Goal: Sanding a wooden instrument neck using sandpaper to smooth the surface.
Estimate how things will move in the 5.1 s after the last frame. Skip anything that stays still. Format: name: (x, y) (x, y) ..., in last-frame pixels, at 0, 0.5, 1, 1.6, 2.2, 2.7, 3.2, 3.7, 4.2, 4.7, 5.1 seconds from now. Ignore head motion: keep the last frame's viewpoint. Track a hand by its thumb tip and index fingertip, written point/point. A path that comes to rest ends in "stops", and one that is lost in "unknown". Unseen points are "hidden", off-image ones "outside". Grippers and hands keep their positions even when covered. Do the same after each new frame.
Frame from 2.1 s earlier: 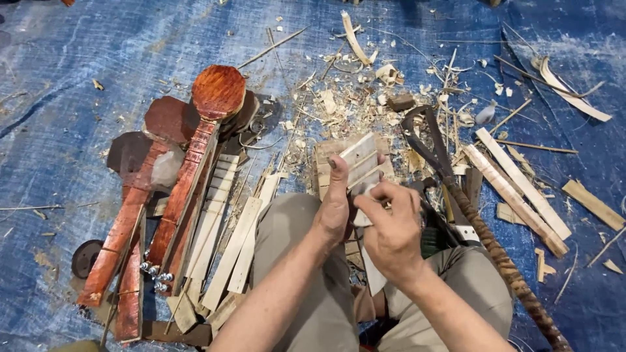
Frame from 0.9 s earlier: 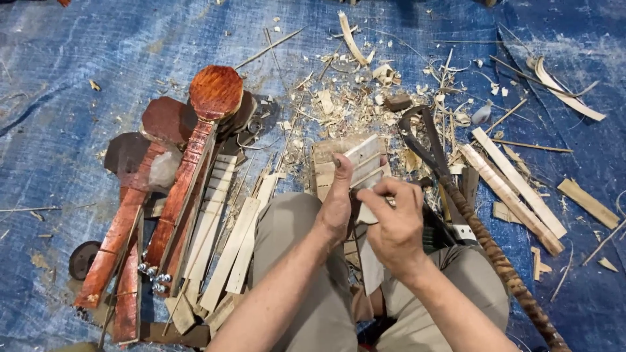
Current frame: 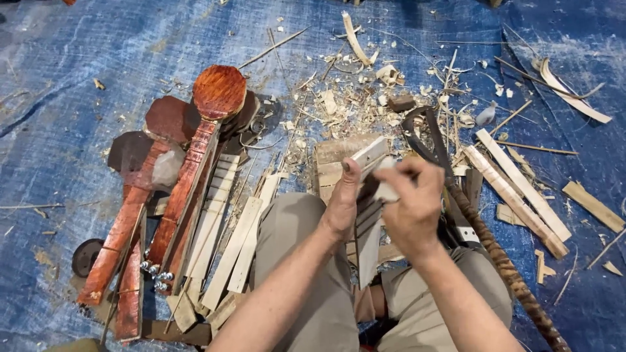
pale wooden fretted neck: (368, 207) (369, 212) (359, 201) (358, 193) (360, 201) (358, 199) (356, 190) (356, 197) (357, 196) (356, 203) (354, 200)
piece of sandpaper: (384, 184) (384, 182) (411, 183) (357, 209) (390, 175) (380, 193) (358, 213) (370, 218) (367, 221) (397, 198) (406, 213)
left hand: (349, 157)/(380, 153) (341, 163)/(372, 165) (284, 144)/(347, 129) (314, 149)/(362, 151) (311, 155)/(345, 138) (307, 146)/(363, 150) (309, 148)/(353, 141) (298, 149)/(345, 137) (309, 157)/(348, 142) (293, 154)/(335, 134) (273, 139)/(331, 133)
right hand: (391, 172)/(377, 179) (387, 176)/(372, 179) (420, 178)/(406, 173) (354, 190)/(350, 196) (387, 167)/(381, 173) (375, 182)/(372, 186) (352, 196)/(352, 202) (367, 206)/(366, 206) (363, 206)/(362, 208) (391, 195)/(390, 186) (397, 212)/(395, 206)

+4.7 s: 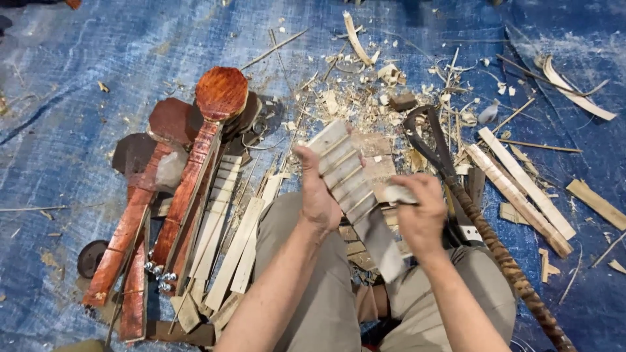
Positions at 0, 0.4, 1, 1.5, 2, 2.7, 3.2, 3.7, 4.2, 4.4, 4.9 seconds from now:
pale wooden fretted neck: (357, 198) (355, 196) (359, 190) (359, 181) (360, 178) (360, 181) (363, 183) (363, 184) (362, 186) (360, 185) (358, 188)
piece of sandpaper: (399, 194) (408, 208) (399, 216) (375, 222) (381, 212) (381, 205) (367, 226) (384, 205) (380, 213) (378, 214) (405, 192)
left hand: (293, 151)/(335, 130) (273, 135)/(331, 129) (315, 148)/(363, 134) (322, 151)/(365, 133) (331, 158)/(371, 133) (324, 156)/(370, 137) (326, 156)/(376, 141) (329, 153)/(375, 142) (327, 153)/(374, 143) (326, 152)/(374, 143) (318, 154)/(369, 144)
right hand: (393, 190)/(392, 182) (399, 208)/(397, 201) (400, 209)/(396, 197) (371, 210)/(367, 207) (378, 198)/(379, 201) (379, 195)/(375, 196) (376, 210)/(366, 213) (390, 193)/(377, 197) (375, 199)/(371, 203) (376, 196)/(374, 198) (402, 185)/(398, 182)

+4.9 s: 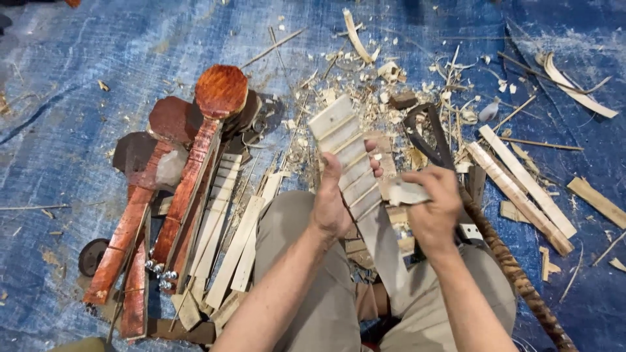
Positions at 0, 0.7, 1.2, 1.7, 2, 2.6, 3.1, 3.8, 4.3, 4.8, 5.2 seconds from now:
pale wooden fretted neck: (359, 189) (352, 180) (351, 182) (323, 171) (331, 168) (343, 175) (319, 189) (326, 199) (316, 176) (322, 169) (318, 170)
piece of sandpaper: (406, 193) (363, 236) (381, 214) (441, 213) (455, 206) (388, 198) (367, 192) (365, 198) (362, 184) (375, 180) (352, 178)
left hand: (319, 154)/(370, 144) (309, 150)/(359, 137) (302, 148)/(354, 132) (260, 144)/(297, 121) (326, 150)/(348, 143) (346, 159)/(354, 139) (336, 173)/(333, 147) (328, 190)/(308, 171) (330, 153)/(316, 171) (323, 170)/(316, 150) (325, 167)/(312, 149)
right hand: (403, 186)/(399, 183) (361, 217)/(363, 220) (381, 202)/(380, 202) (429, 211)/(438, 201) (444, 204)/(454, 194) (403, 199)/(395, 191) (377, 207)/(371, 189) (367, 215)/(362, 193) (365, 192)/(360, 171) (378, 187)/(372, 173) (359, 189)/(353, 168)

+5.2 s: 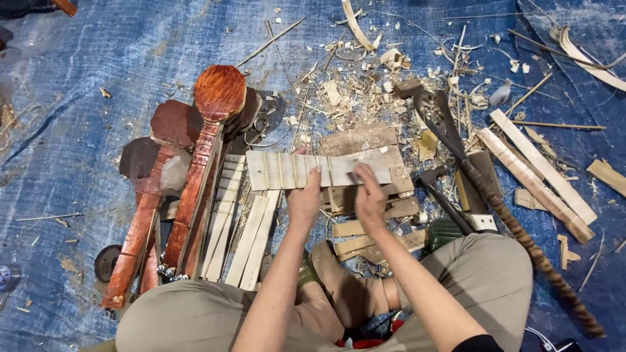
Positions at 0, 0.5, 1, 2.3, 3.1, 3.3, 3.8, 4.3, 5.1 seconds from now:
piece of sandpaper: (355, 176) (352, 177) (336, 174) (378, 174) (361, 183) (344, 182) (344, 170) (394, 222) (368, 204)
left hand: (323, 168)/(309, 151) (327, 167)/(311, 160) (326, 173)/(315, 176) (333, 173)/(325, 200) (330, 175)/(320, 162) (329, 175)/(323, 185) (334, 182)/(331, 196) (317, 174)/(310, 169) (308, 171)/(309, 180)
right hand: (362, 186)/(355, 166) (360, 181)/(349, 163) (346, 184)/(338, 167) (382, 181)/(373, 166) (365, 194)/(357, 176) (352, 194)/(347, 176) (360, 183)/(346, 163) (391, 225)/(393, 218) (369, 220)/(363, 200)

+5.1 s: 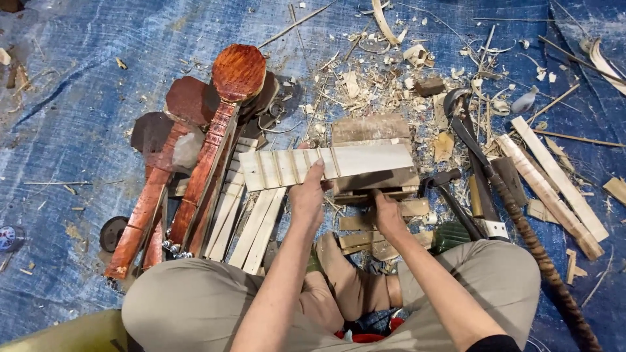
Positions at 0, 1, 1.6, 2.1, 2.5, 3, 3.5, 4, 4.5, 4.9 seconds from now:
pale wooden fretted neck: (326, 163) (406, 176) (365, 198) (316, 166) (335, 170) (304, 170) (182, 195) (247, 223) (257, 198) (257, 198)
piece of sandpaper: (378, 197) (422, 198) (386, 192) (400, 217) (331, 173) (382, 206) (424, 244) (417, 250) stops
left hand: (321, 159)/(321, 167) (352, 173)/(361, 186) (384, 219)/(376, 157) (294, 153)/(278, 139) (301, 158)/(291, 142) (259, 157)/(282, 157) (138, 231)/(166, 209) (227, 244)/(248, 232) (211, 261)/(204, 254) (224, 249)/(219, 244)
right hand: (377, 213)/(372, 192) (442, 178)/(433, 189) (374, 209)/(372, 185) (404, 203)/(409, 197) (335, 187)/(326, 171) (383, 213)/(387, 190) (430, 241)/(431, 231) (421, 248)/(421, 239) stops

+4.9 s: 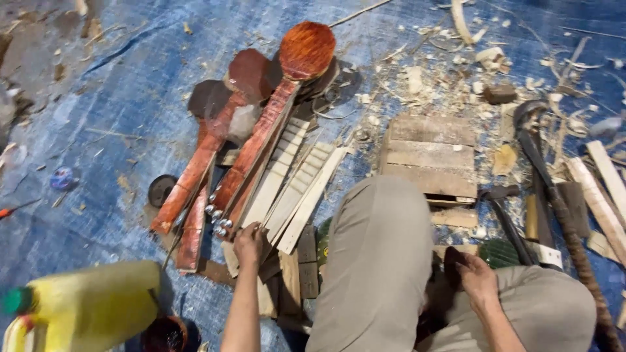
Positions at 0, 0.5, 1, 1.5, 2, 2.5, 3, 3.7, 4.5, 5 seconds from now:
pale wooden fretted neck: (275, 173) (290, 172) (292, 163) (297, 164) (297, 167) (444, 123) (468, 138) (487, 135) (484, 132) (470, 130)
piece of sandpaper: (455, 266) (454, 270) (447, 267) (444, 266) (438, 258) (439, 251) (455, 207) (418, 119) (413, 125) (411, 132)
left hand: (261, 231)/(257, 225) (252, 216)/(229, 233) (262, 208)/(240, 219) (273, 208)/(249, 212) (214, 183)/(204, 185) (358, 96)/(332, 92) (398, 103)/(388, 81) (403, 91)/(403, 78) (412, 91)/(412, 81) (395, 84)/(413, 78)
right hand: (460, 267)/(461, 255) (459, 272)/(460, 260) (452, 270)/(454, 259) (450, 268)/(451, 257) (442, 259)/(441, 248) (438, 250)/(443, 242) (449, 213)/(457, 199) (417, 138)/(410, 114) (420, 141)/(412, 114) (414, 155)/(410, 129)

